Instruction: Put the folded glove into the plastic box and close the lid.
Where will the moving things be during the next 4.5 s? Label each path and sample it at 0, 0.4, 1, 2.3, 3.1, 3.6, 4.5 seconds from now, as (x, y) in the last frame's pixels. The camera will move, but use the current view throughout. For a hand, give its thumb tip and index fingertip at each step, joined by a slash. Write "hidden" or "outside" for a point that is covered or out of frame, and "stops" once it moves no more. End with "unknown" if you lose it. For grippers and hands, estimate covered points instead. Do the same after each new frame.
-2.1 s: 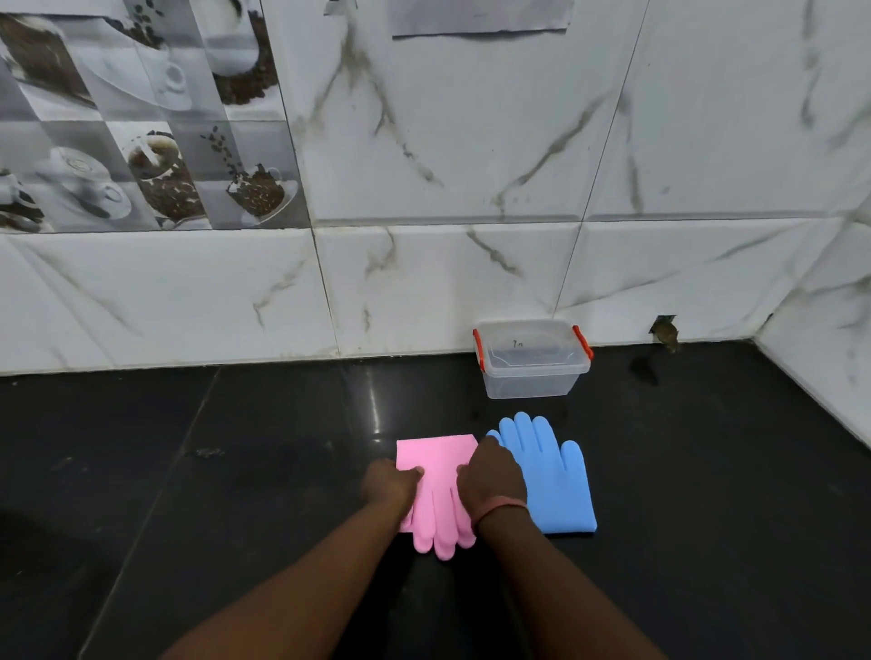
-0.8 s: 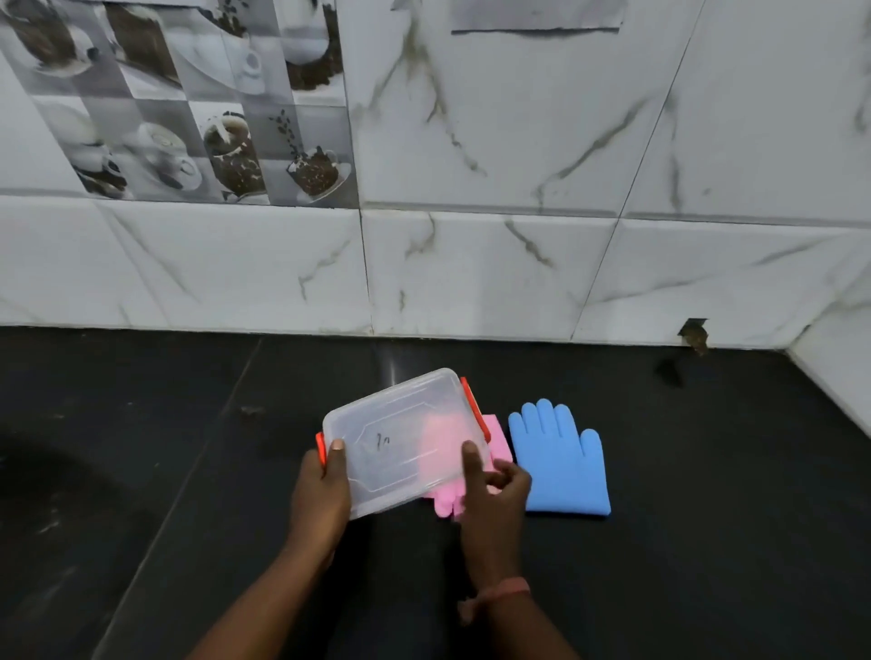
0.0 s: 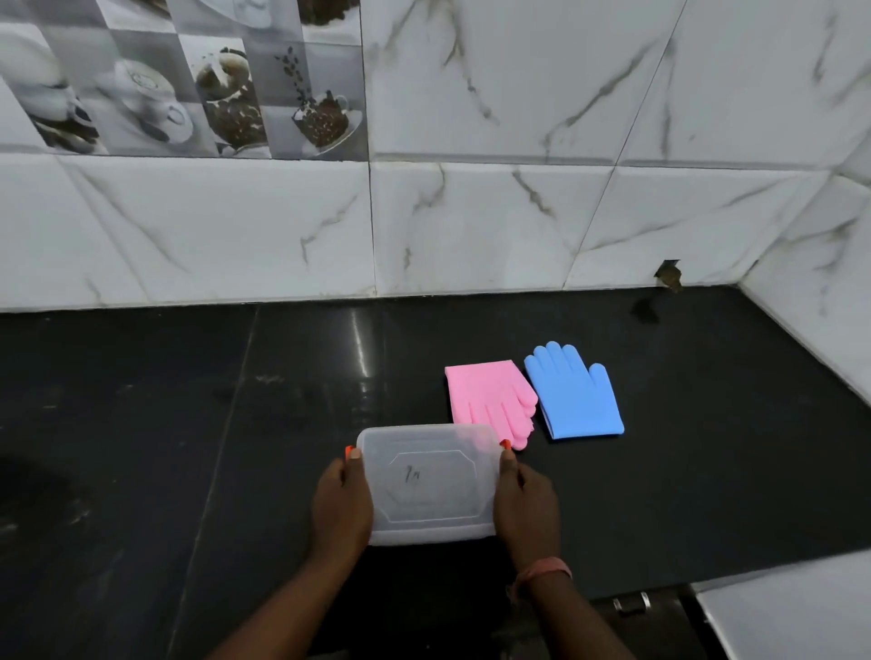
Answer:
pink rubber glove: (490, 399) (490, 399) (490, 399) (490, 399) (484, 327) (458, 351) (455, 419)
clear plastic box with red latches: (430, 490) (431, 492) (430, 491) (444, 482) (452, 466) (460, 436) (460, 436)
clear plastic lid: (429, 479) (431, 481) (425, 465) (405, 331) stops
left hand: (349, 447)/(366, 481) (362, 485)/(374, 490) (365, 486)/(374, 480) (423, 367)/(432, 370) (451, 428)/(449, 418) (388, 362)/(400, 345) (440, 422)/(429, 409)
right hand: (508, 448)/(486, 483) (467, 448)/(505, 414) (412, 505)/(407, 401) (476, 357)/(465, 351) (478, 305)/(477, 293) (488, 337)/(481, 320) (486, 412)/(493, 395)

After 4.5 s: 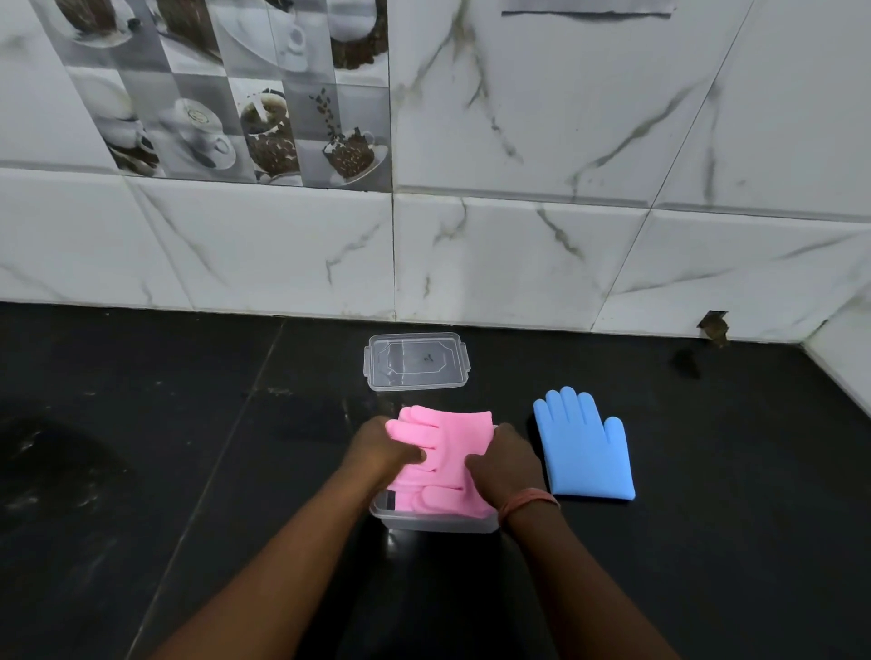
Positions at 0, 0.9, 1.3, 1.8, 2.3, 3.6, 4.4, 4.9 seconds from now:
blue rubber glove: (584, 448) (584, 448) (584, 448) (584, 448) (584, 448) (588, 428) (474, 413) (453, 420)
clear plastic box with red latches: (435, 490) (435, 490) (435, 490) (435, 490) (446, 456) stops
left hand: (423, 461)/(416, 445) (425, 471)/(415, 449) (421, 473)/(424, 450) (419, 480)/(431, 442) (416, 432)/(417, 430) (564, 428)/(564, 434) (446, 400)/(456, 395) (421, 402)/(431, 400)
right hand: (475, 456)/(487, 439) (451, 474)/(450, 444) (455, 485)/(449, 445) (444, 485)/(453, 443) (470, 438)/(461, 422) (585, 421)/(583, 414) (487, 381)/(474, 391) (485, 429)/(479, 404)

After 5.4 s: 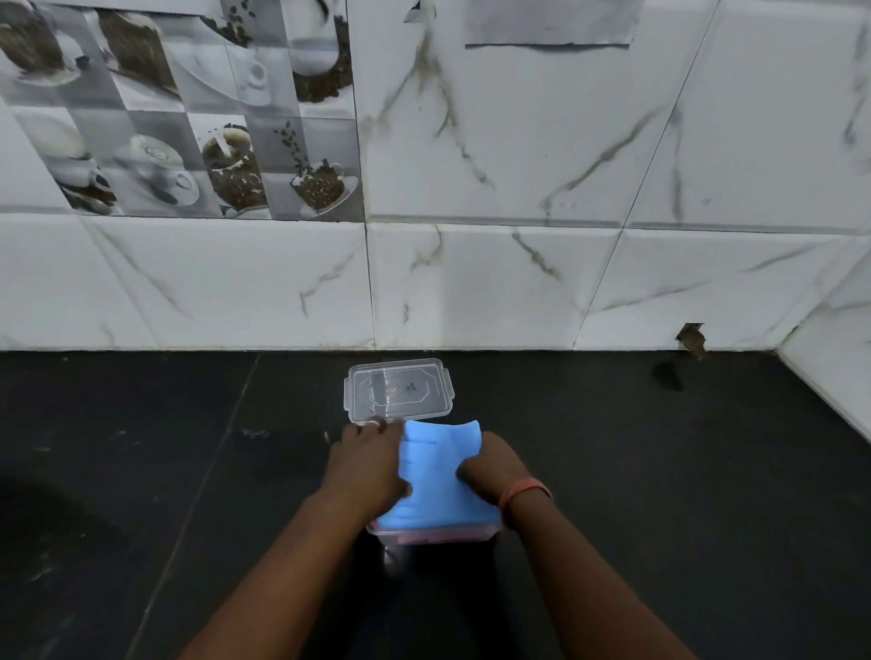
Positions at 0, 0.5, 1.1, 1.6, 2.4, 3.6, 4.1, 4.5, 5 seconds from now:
clear plastic lid: (397, 389) (397, 389) (397, 389) (397, 389) (397, 389) (397, 389) (398, 387) (408, 370) (437, 424)
left hand: (408, 488)/(400, 421) (404, 482)/(418, 442) (410, 480)/(422, 436) (372, 461)/(389, 455) (407, 461)/(406, 451) (391, 400)/(391, 403) (359, 396)/(349, 398) (358, 389)/(368, 372) (388, 414)/(386, 377)
right hand: (467, 467)/(466, 454) (459, 484)/(444, 441) (443, 484)/(443, 448) (492, 480)/(463, 462) (470, 471)/(458, 450) (471, 414)/(461, 412) (441, 398)/(446, 397) (462, 339)/(455, 369) (490, 431)/(494, 396)

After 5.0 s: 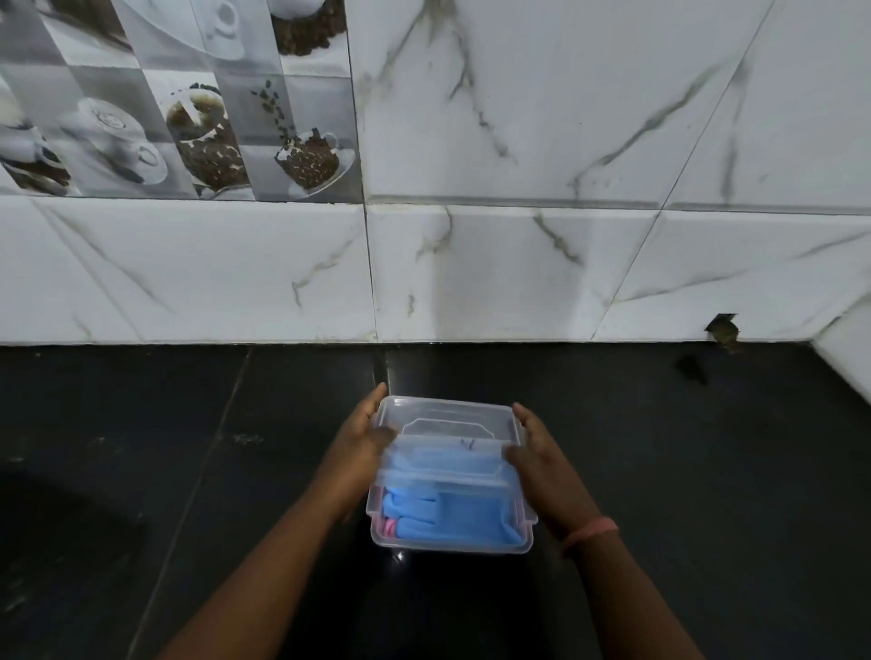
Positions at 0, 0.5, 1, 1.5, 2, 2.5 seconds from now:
blue rubber glove: (450, 501) (450, 501) (450, 501) (450, 501) (447, 490) (456, 478)
clear plastic lid: (448, 437) (448, 490) (455, 486) (450, 485) (446, 487) (456, 472)
left hand: (393, 429)/(390, 385) (388, 473)/(379, 438) (387, 449)/(387, 448) (398, 460)/(409, 479) (391, 482)/(366, 452) (390, 453)/(405, 470)
right hand: (509, 448)/(513, 406) (518, 490)/(524, 442) (518, 476)/(533, 447) (519, 478)/(518, 479) (520, 477)/(523, 460) (517, 469)/(517, 471)

